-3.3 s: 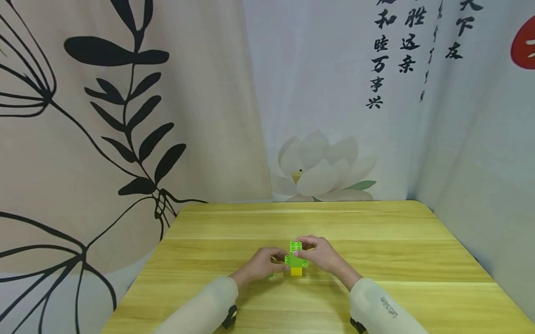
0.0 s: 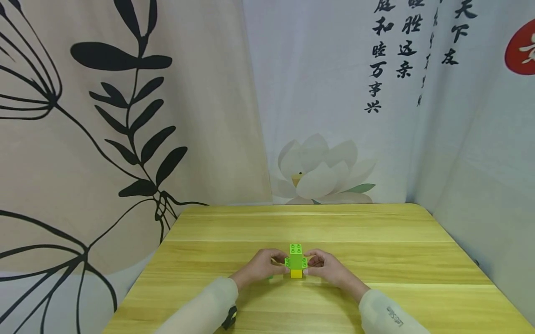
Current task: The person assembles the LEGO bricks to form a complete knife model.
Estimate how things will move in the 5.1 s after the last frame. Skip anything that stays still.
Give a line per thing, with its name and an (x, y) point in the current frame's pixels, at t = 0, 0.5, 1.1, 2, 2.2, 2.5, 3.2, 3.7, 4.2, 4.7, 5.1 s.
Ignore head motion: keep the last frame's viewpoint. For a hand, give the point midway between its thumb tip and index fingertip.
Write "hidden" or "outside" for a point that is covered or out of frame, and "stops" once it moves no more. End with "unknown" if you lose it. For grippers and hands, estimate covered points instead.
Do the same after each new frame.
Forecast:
dark green curved brick: (271, 277) (271, 277) (271, 277) (271, 277) (267, 271) (267, 271) (264, 261) (269, 249) (273, 239) (286, 236) (289, 238)
left hand: (285, 264) (285, 264) (279, 258) (258, 265) (260, 267) (262, 269) (259, 260) (264, 248) (267, 237) (280, 234) (284, 238)

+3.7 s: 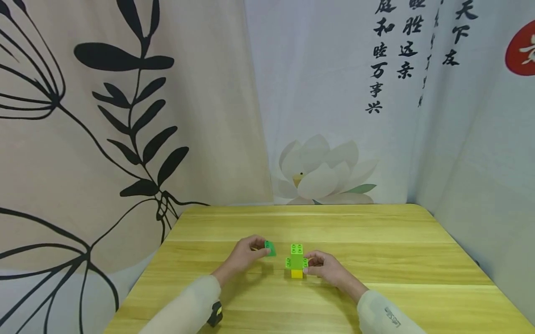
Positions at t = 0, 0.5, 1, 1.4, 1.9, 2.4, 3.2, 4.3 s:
dark green curved brick: (270, 249) (274, 239) (287, 235) (291, 238) (295, 242) stops
left hand: (265, 248) (269, 237) (281, 234) (286, 238) (289, 242) (291, 243) stops

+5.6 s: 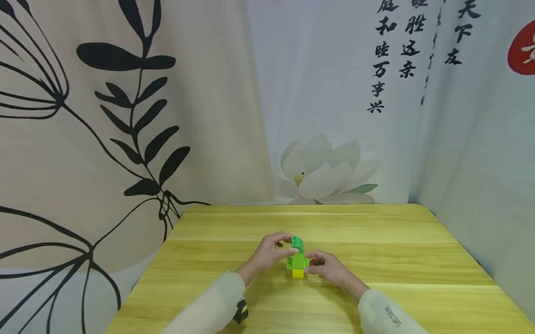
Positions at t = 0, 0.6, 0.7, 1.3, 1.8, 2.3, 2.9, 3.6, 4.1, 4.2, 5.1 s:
lime green square brick: (298, 254) (298, 254) (298, 254) (298, 254) (298, 254) (298, 254) (299, 253) (297, 245) stops
dark green curved brick: (298, 244) (298, 244) (298, 244) (297, 244) (298, 244) (298, 245) (298, 242) (296, 234) stops
left hand: (293, 246) (290, 242) (291, 242) (291, 243) (291, 242) (290, 244) (290, 242) (288, 234) stops

